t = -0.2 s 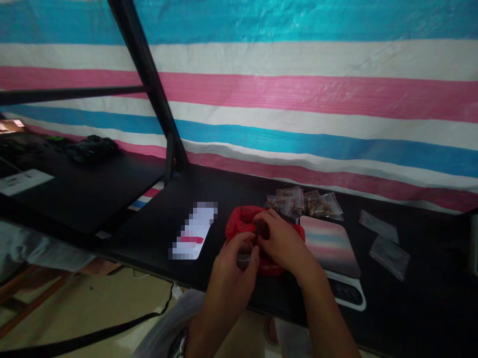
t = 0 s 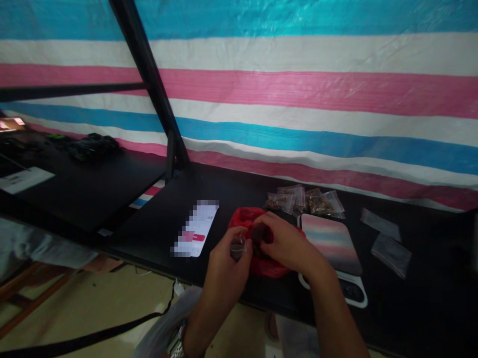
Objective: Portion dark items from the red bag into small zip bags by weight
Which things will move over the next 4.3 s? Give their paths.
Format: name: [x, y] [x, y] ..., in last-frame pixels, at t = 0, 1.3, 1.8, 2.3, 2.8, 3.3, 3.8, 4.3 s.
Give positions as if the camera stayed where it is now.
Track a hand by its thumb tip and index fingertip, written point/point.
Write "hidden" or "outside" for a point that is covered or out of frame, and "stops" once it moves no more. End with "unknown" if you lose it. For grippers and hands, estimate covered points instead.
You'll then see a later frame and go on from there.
small clear zip bag of dark items: [238, 250] [234, 258] [246, 251] [259, 237] [256, 234] [242, 257] [238, 257] [248, 247]
small clear plastic scoop cup: [258, 233] [263, 235] [263, 228] [272, 214] [262, 216] [266, 235] [262, 247] [264, 221]
left hand: [249, 239]/[252, 234] [242, 232]/[235, 228] [261, 239]/[246, 222] [270, 231]/[259, 221] [267, 216]/[248, 208] [254, 244]/[244, 236] [250, 243]/[241, 242] [257, 239]/[248, 229]
right hand: [266, 243]/[253, 234] [261, 245]/[254, 236] [270, 232]/[263, 223] [280, 221]/[273, 207] [275, 224]/[262, 207] [274, 243]/[259, 234] [267, 258]/[255, 249] [271, 228]/[264, 214]

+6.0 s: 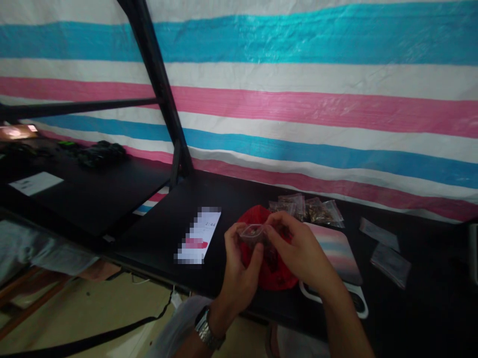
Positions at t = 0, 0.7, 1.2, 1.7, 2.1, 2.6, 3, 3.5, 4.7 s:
small clear zip bag of dark items: [253, 240] [268, 237] [329, 246] [329, 249] [329, 249] [330, 246] [331, 237] [280, 236] [274, 237]
left hand: [257, 242]/[248, 227] [253, 236]/[256, 232] [293, 286]/[312, 280] [264, 245]/[266, 236] [279, 247]/[273, 236] [281, 263]/[292, 258] [254, 238]/[252, 227] [271, 241]/[270, 231] [270, 254]/[265, 233]
right hand: [265, 227]/[264, 231] [280, 224]/[281, 221] [341, 231]/[338, 225] [358, 228]/[349, 222] [358, 228]/[349, 224] [345, 228]/[340, 225] [346, 220]/[345, 213] [286, 214]/[283, 205] [283, 223]/[279, 215]

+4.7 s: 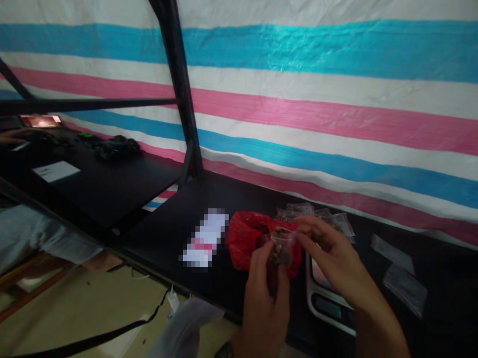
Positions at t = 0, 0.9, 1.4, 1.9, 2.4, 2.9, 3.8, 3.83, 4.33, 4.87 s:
small clear zip bag of dark items: [282, 247] [339, 263] [339, 263] [339, 263] [339, 263] [337, 259] [276, 258] [276, 258] [281, 258] [299, 250]
left hand: [279, 264]/[275, 241] [285, 272]/[296, 266] [295, 286]/[309, 282] [289, 282]/[301, 278] [290, 283]/[304, 279] [294, 271]/[290, 251] [283, 259]/[275, 257] [283, 260]/[275, 257] [292, 259]/[280, 253] [285, 266]/[279, 245]
right hand: [295, 233]/[291, 224] [368, 245]/[362, 240] [385, 252]/[375, 246] [378, 249]/[367, 242] [356, 245]/[348, 247] [344, 231]/[336, 237] [278, 239]/[267, 240] [278, 240]/[266, 240] [282, 240]/[272, 240] [319, 234]/[312, 235]

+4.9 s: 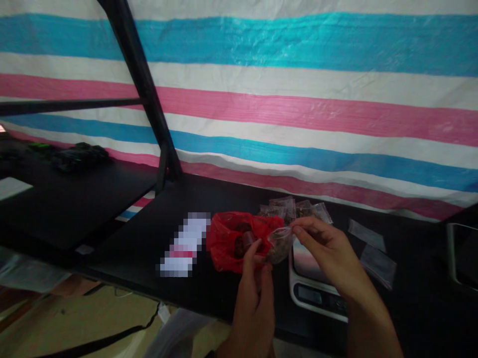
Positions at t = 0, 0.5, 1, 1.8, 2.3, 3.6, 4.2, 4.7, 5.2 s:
small clear zip bag of dark items: [279, 245] [322, 257] [321, 258] [321, 258] [322, 257] [255, 258] [259, 253] [308, 248] [316, 255]
left hand: [264, 264]/[259, 243] [262, 264]/[263, 252] [271, 269]/[268, 257] [269, 269]/[265, 257] [265, 270]/[264, 260] [252, 250]/[264, 265] [254, 256]/[247, 244] [246, 257]/[250, 235] [262, 270]/[269, 255]
right hand: [294, 227]/[288, 229] [335, 233]/[329, 232] [347, 232]/[338, 230] [337, 234]/[332, 233] [331, 234]/[330, 229] [251, 237]/[243, 239] [263, 234]/[257, 226] [317, 230]/[313, 235] [348, 233]/[342, 230]

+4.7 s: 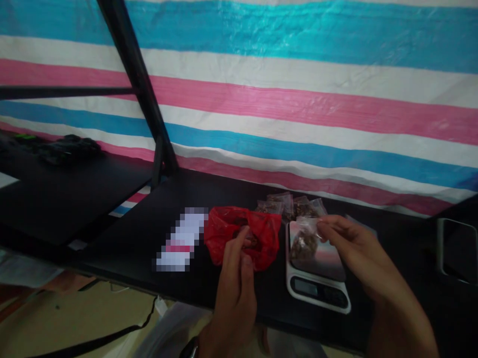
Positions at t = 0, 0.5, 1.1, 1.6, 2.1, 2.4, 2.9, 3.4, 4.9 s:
small clear zip bag of dark items: [305, 242] [312, 249] [312, 249] [312, 249] [313, 248] [313, 246] [279, 225] [270, 228] [260, 228]
left hand: [244, 251]/[248, 229] [260, 263]/[266, 249] [259, 271]/[271, 262] [253, 269]/[265, 261] [257, 269]/[269, 259] [257, 273]/[271, 266] [277, 208]/[277, 213] [271, 213]/[271, 216] [261, 212]/[259, 211]
right hand: [315, 224]/[310, 229] [344, 227]/[338, 224] [340, 226]/[331, 224] [334, 228]/[327, 228] [326, 229]/[323, 225] [323, 224]/[321, 217] [290, 208]/[291, 201] [277, 209]/[275, 200] [268, 213]/[273, 196]

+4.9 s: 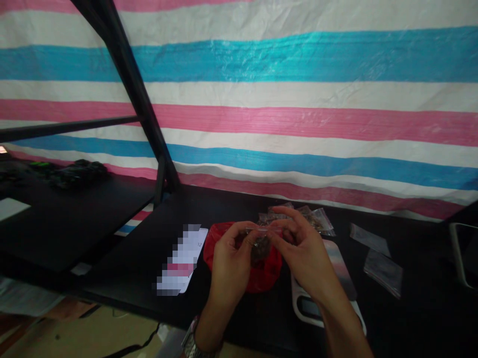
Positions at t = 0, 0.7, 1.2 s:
left hand: [260, 228]/[258, 227] [261, 232]/[258, 231] [265, 235]/[259, 239]

